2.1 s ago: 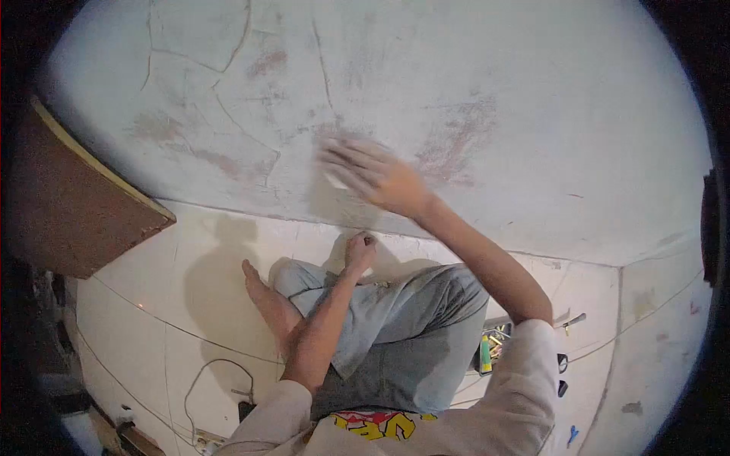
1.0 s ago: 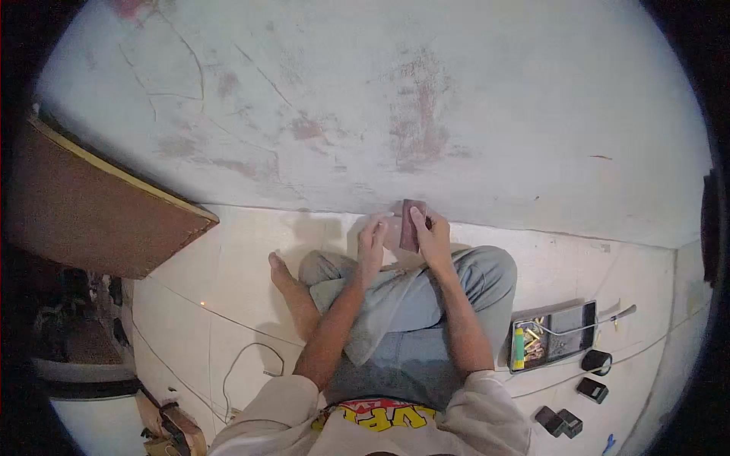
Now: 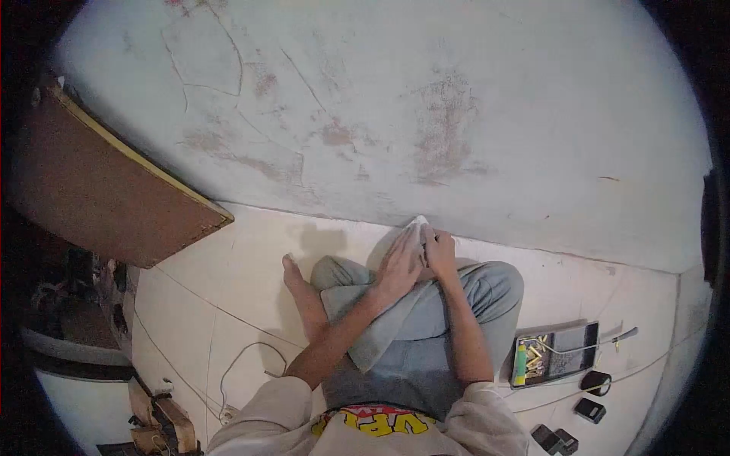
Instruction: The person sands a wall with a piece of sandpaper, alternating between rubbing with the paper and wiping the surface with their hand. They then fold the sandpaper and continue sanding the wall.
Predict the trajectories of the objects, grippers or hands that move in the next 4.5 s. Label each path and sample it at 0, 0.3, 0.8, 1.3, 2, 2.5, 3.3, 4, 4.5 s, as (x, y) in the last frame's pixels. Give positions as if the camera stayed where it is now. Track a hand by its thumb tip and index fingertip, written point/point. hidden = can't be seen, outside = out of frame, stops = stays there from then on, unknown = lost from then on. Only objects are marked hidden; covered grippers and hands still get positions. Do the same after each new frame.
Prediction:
maroon sandpaper with white backing: (415, 235) (406, 235) (389, 172) (367, 133) (378, 176) (364, 164) (355, 134) (353, 121) (353, 126)
left hand: (416, 255)/(414, 226) (402, 250)/(404, 222) (397, 182)/(390, 155) (384, 145)/(366, 115) (384, 188)/(375, 160) (377, 175)/(365, 148) (367, 149)/(351, 116) (369, 136)/(344, 104) (368, 145)/(349, 112)
right hand: (426, 225)/(428, 239) (414, 226)/(414, 235) (419, 226)/(421, 224) (414, 231)/(422, 226) (412, 233)/(415, 227) stops

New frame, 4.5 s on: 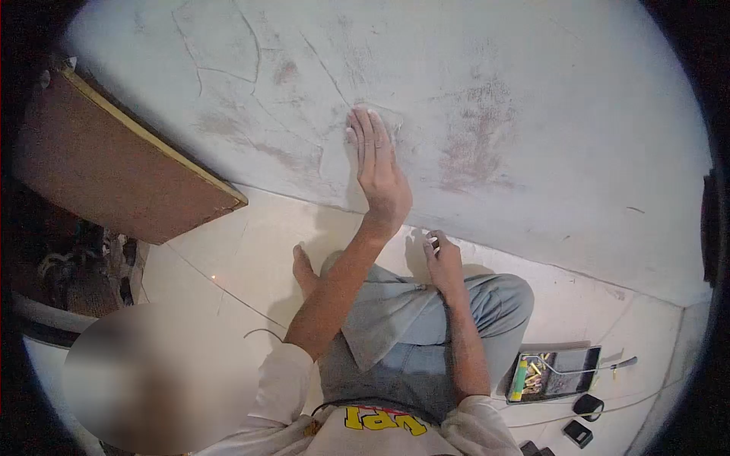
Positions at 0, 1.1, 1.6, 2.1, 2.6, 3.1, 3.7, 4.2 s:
maroon sandpaper with white backing: (378, 124) (394, 172) (381, 125) (379, 114) (373, 130) (378, 139) (389, 160) (392, 151)
left hand: (392, 145)/(374, 109) (393, 188)/(393, 158) (392, 141)/(379, 106) (387, 133)/(377, 96) (388, 145)/(378, 108) (389, 160)/(379, 126) (392, 180)/(386, 149) (398, 163)/(390, 132)

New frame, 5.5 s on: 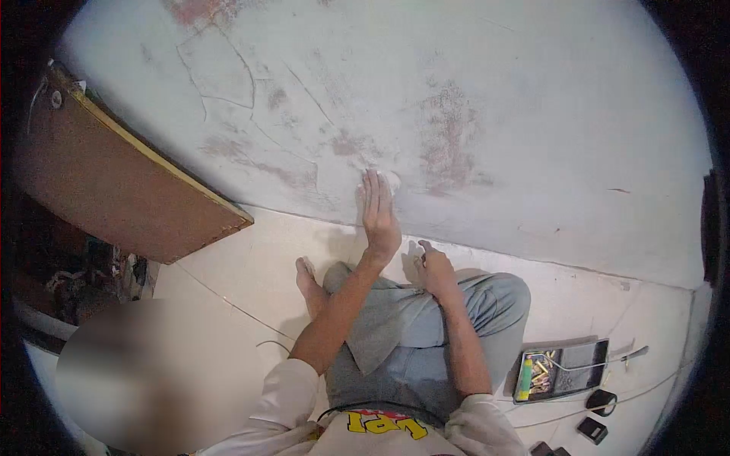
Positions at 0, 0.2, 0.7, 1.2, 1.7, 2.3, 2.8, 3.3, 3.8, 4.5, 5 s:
maroon sandpaper with white backing: (382, 184) (358, 141) (364, 152) (370, 157) (363, 143) (359, 125) (364, 126) (370, 147) (361, 133) (375, 166) (367, 153)
left hand: (388, 196)/(380, 170) (376, 152)/(353, 121) (382, 162)/(363, 133) (380, 170)/(369, 140) (381, 159)/(363, 126) (372, 140)/(354, 108) (381, 151)/(361, 116) (384, 164)/(367, 133) (378, 151)/(362, 119) (379, 178)/(371, 151) (377, 171)/(365, 138)
right hand: (411, 255)/(422, 242) (413, 254)/(426, 237) (414, 256)/(428, 233) (417, 256)/(429, 232) (417, 255)/(422, 237) (422, 252)/(426, 232) (421, 254)/(427, 232) (419, 252)/(433, 227) (418, 254)/(422, 233) stops

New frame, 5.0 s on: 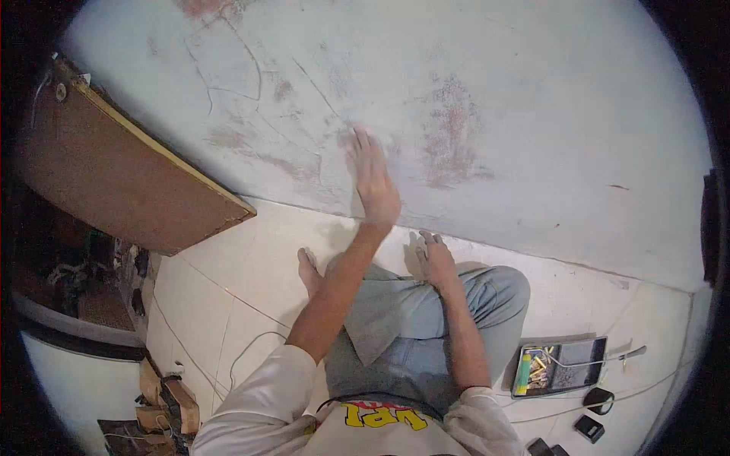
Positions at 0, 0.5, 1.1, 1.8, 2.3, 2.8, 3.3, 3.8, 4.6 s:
maroon sandpaper with white backing: (371, 145) (372, 139) (384, 172) (370, 147) (370, 151) (367, 139) (384, 160) (376, 149) (384, 169)
left hand: (381, 163)/(369, 130) (379, 154)/(369, 125) (383, 181)/(381, 153) (380, 162)/(370, 131) (380, 166)/(372, 134) (384, 150)/(375, 125) (390, 163)/(381, 138) (388, 155)/(381, 130) (387, 191)/(386, 161)
right hand: (416, 247)/(424, 230) (417, 247)/(422, 229) (415, 245)/(423, 229) (418, 249)/(424, 231) (418, 250)/(423, 233) (416, 251)/(421, 244) (421, 254)/(428, 247) (417, 251)/(423, 246) (417, 248)/(422, 229)

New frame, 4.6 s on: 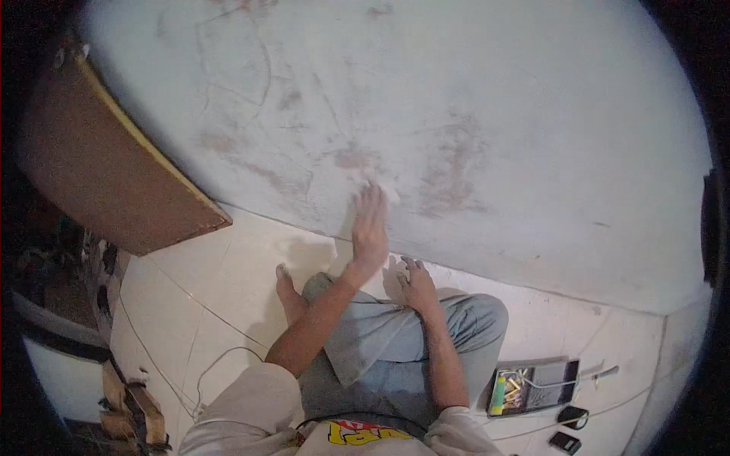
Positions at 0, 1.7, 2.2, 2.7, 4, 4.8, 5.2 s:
maroon sandpaper with white backing: (378, 194) (387, 262) (402, 268) (405, 268) (423, 224) (453, 123) (467, 90)
left hand: (377, 216)/(381, 187) (379, 268)/(382, 253) (391, 258)/(394, 256) (395, 258)/(402, 256) (404, 259)/(406, 261) stops
right hand: (399, 273)/(405, 255) (388, 275)/(390, 265) (406, 254)/(412, 250) (405, 255)/(401, 257) (419, 216)/(429, 209) (457, 132)/(454, 114) (465, 114)/(454, 88)

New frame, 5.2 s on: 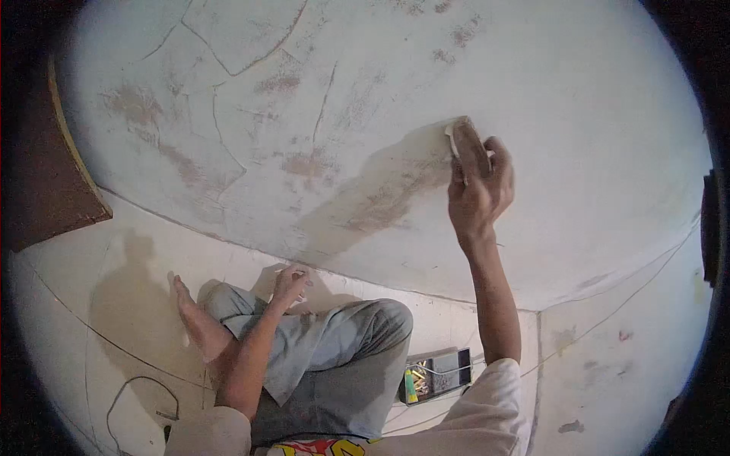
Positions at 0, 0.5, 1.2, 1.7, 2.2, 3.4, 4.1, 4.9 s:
maroon sandpaper with white backing: (462, 140) (466, 135) (463, 130) (474, 130) (459, 132) (458, 131) (505, 124) (498, 126)
right hand: (449, 156)/(455, 137) (451, 152)/(451, 131) (457, 156)/(457, 135) (458, 154)/(462, 148) (462, 152)/(466, 145) (458, 152)/(458, 141) (487, 144)/(490, 135) (487, 146)/(488, 135)

